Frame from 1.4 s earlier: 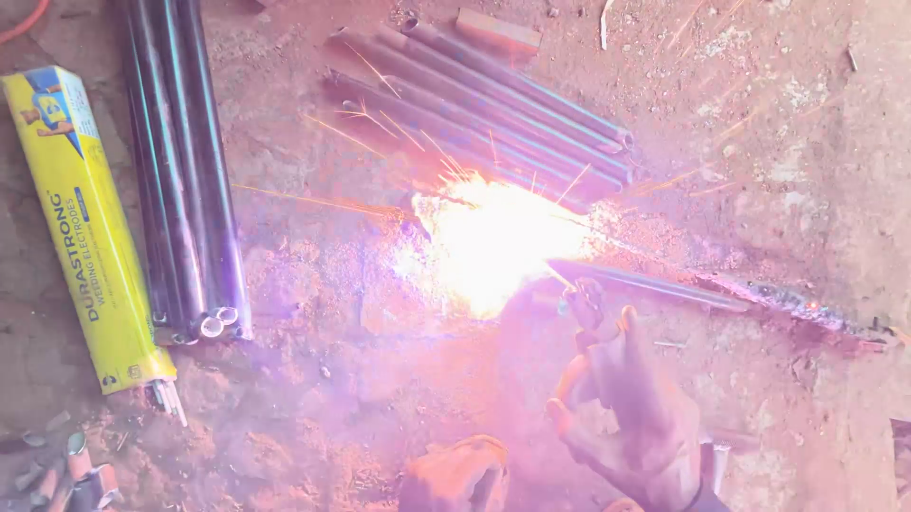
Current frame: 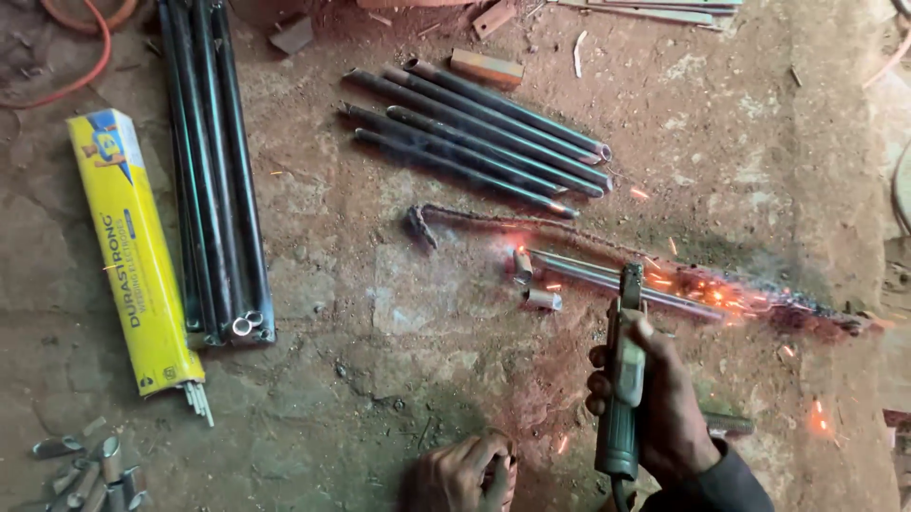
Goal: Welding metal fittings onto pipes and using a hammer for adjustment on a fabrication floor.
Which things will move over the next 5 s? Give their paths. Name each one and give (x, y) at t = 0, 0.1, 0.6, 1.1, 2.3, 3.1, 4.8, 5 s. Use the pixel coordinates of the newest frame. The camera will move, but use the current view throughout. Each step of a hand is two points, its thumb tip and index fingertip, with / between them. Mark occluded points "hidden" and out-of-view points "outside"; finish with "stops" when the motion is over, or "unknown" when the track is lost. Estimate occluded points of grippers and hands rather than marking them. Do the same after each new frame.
welding electrode holder with rod: (623, 373) (628, 371) (636, 320) (675, 324) (839, 446) (767, 426) hidden hidden
dark steel pipe with end fitting: (615, 282) (615, 282) (615, 282) (615, 282) (618, 269) (622, 273) (666, 276) (666, 276)
short metal tube fitting: hidden hidden hidden hidden hidden hidden (147, 436) (177, 419)
left hand: (502, 454)/(504, 457) (513, 452)/(506, 453) (616, 468)/(616, 436) (606, 416)/(605, 404) (627, 271)/(620, 277) (634, 275)/(624, 272) (163, 443)/(147, 433) (220, 403)/(212, 393)
right hand: (642, 324)/(613, 333) (632, 341)/(621, 325) (607, 372)/(655, 278) (636, 332)/(662, 283) (795, 427)/(838, 423) (768, 410)/(774, 400) unknown

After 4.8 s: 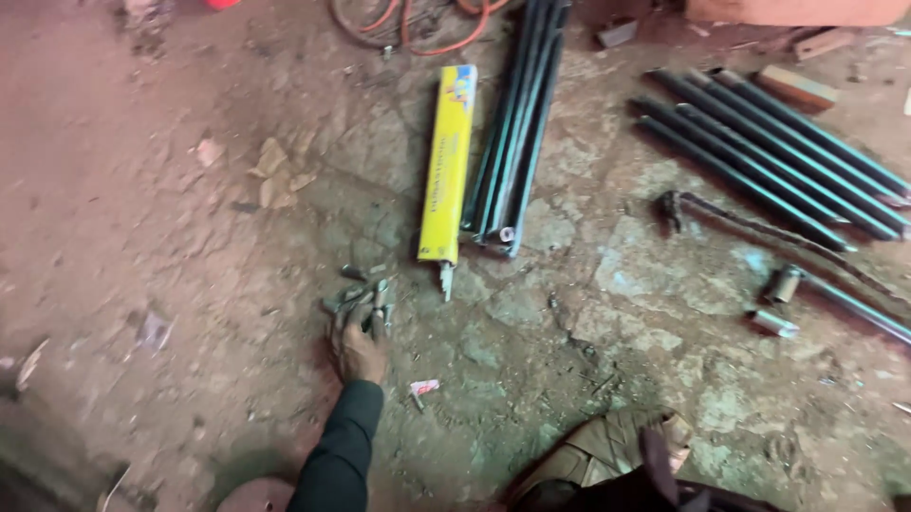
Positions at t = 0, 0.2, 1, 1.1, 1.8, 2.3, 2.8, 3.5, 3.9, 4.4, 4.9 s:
short metal tube fitting: (362, 309) (387, 303) (516, 276) (627, 319) outside outside outside outside outside outside outside
left hand: (368, 318)/(362, 307) (398, 316)/(395, 307) (527, 299)/(515, 284) (645, 343)/(629, 314) outside outside outside outside outside outside outside

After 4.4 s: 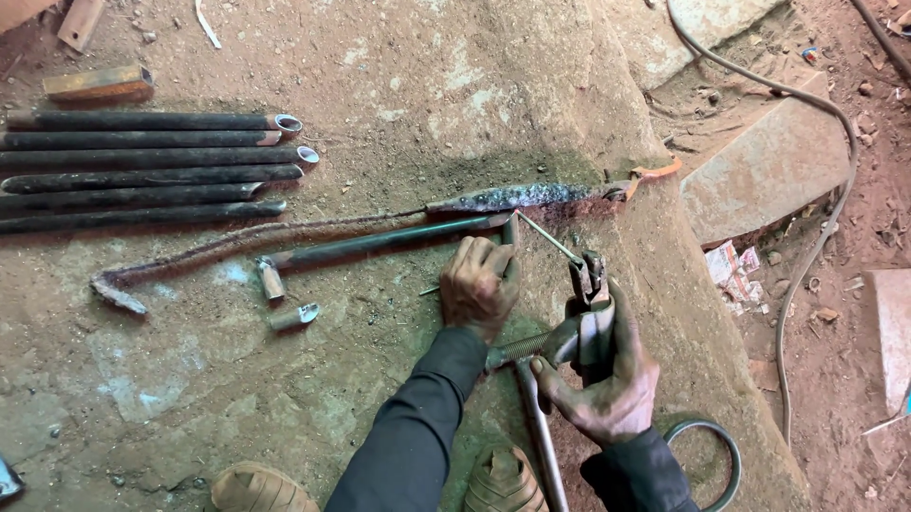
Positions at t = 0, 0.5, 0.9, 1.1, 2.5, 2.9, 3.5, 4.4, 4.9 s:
welding electrode holder with rod: (594, 336) (602, 337) (607, 336) (598, 335) (624, 339) (622, 339) (603, 340) (610, 343) (598, 334)
left hand: (512, 253)/(509, 251) (505, 268)/(505, 263) (510, 252)/(504, 258) (512, 255)/(507, 258) (510, 258)/(506, 260) (511, 255)/(507, 256) (382, 241)/(376, 234) stops
right hand: (545, 362)/(620, 281) (550, 359)/(619, 283) (556, 365)/(628, 291) (550, 361)/(618, 287) (566, 364)/(626, 297) (568, 364)/(638, 298) (556, 369)/(629, 291) (555, 364)/(623, 293) (549, 362)/(621, 286)

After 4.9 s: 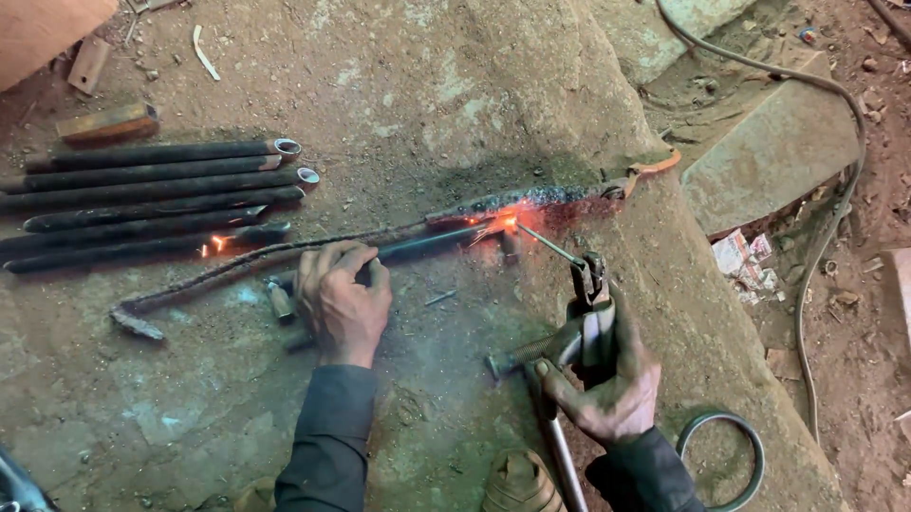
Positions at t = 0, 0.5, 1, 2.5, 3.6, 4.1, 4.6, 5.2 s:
right hand: (548, 365)/(615, 285) (546, 357)/(596, 289) (556, 365)/(620, 282) (550, 358)/(613, 277) (543, 349)/(584, 277) (551, 356)/(621, 282) (548, 354)/(615, 273) (548, 352)/(610, 272)

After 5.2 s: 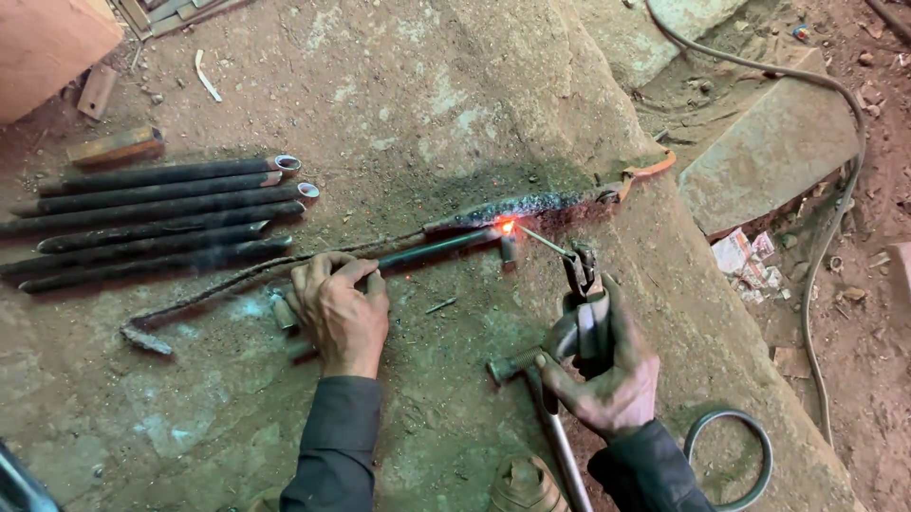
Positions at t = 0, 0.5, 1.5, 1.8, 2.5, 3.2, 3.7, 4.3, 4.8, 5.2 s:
welding electrode holder with rod: (591, 326) (585, 322) (584, 326) (586, 324) (841, 341) (664, 399) (690, 402) stops
dark steel pipe with end fitting: (390, 259) (388, 258) (388, 258) (387, 259) (402, 257) (378, 383) (418, 285) (417, 291) (403, 341) (315, 398)
short metal tube fitting: (508, 250) (507, 250) (506, 250) (509, 251) (516, 252) (504, 284) (528, 260) (533, 241) (541, 227) (462, 269)
metal hammer with bolt head: (551, 417) (551, 417) (551, 417) (551, 417) (551, 417) (551, 417) (555, 390) (553, 388) (552, 394) (582, 352)
left hand: (377, 273)/(374, 266) (377, 267)/(372, 274) (375, 274)/(371, 268) (374, 269)/(372, 274) (385, 278)/(382, 266) (113, 470)/(46, 481) (409, 283)/(411, 272) (414, 277)/(411, 270) (438, 336)/(411, 349) (380, 371)/(319, 378)
right hand: (549, 358)/(608, 276) (546, 358)/(600, 276) (541, 359)/(604, 275) (543, 361)/(577, 288) (791, 358)/(874, 325) (622, 380)/(666, 346) (551, 426)/(567, 399) (550, 420)/(561, 404) (545, 429)/(560, 410) (578, 381)/(573, 390)

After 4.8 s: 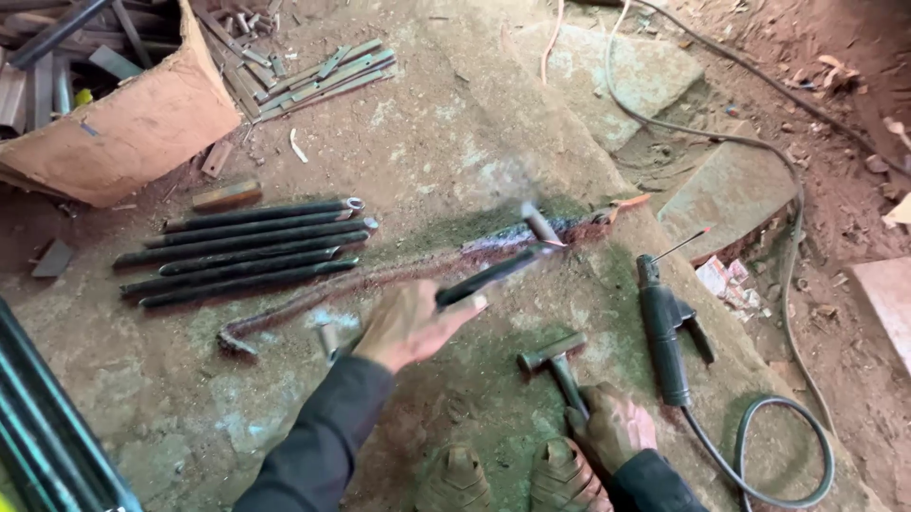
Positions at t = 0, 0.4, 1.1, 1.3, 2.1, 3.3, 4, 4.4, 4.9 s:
dark steel pipe with end fitting: (441, 297) (379, 328) (372, 350) (379, 351) (345, 316) (387, 385) (387, 375) (378, 371) (386, 376)
short metal tube fitting: (538, 225) (481, 256) (458, 263) (474, 268) (297, 197) (479, 321) (499, 325) (491, 334) (505, 350)
metal hammer with bolt head: (574, 398) (592, 344) (625, 280) (578, 305) (580, 356) (605, 350) (652, 329) (620, 326) (613, 337)
left hand: (467, 308)/(445, 327) (423, 330)/(373, 347) (382, 339)/(367, 355) (379, 341)/(365, 361) (371, 311)/(365, 335) (394, 374)/(388, 373) (414, 375)/(395, 375) (404, 375)/(376, 375) (411, 390)/(386, 389)
right hand: (570, 414)/(581, 399) (589, 353)/(588, 368) (610, 269)/(602, 296) (581, 291)/(574, 307) (570, 345)/(567, 372) (583, 347)/(586, 355) (642, 322)/(627, 344) (613, 317)/(607, 345) (617, 328)/(610, 360)

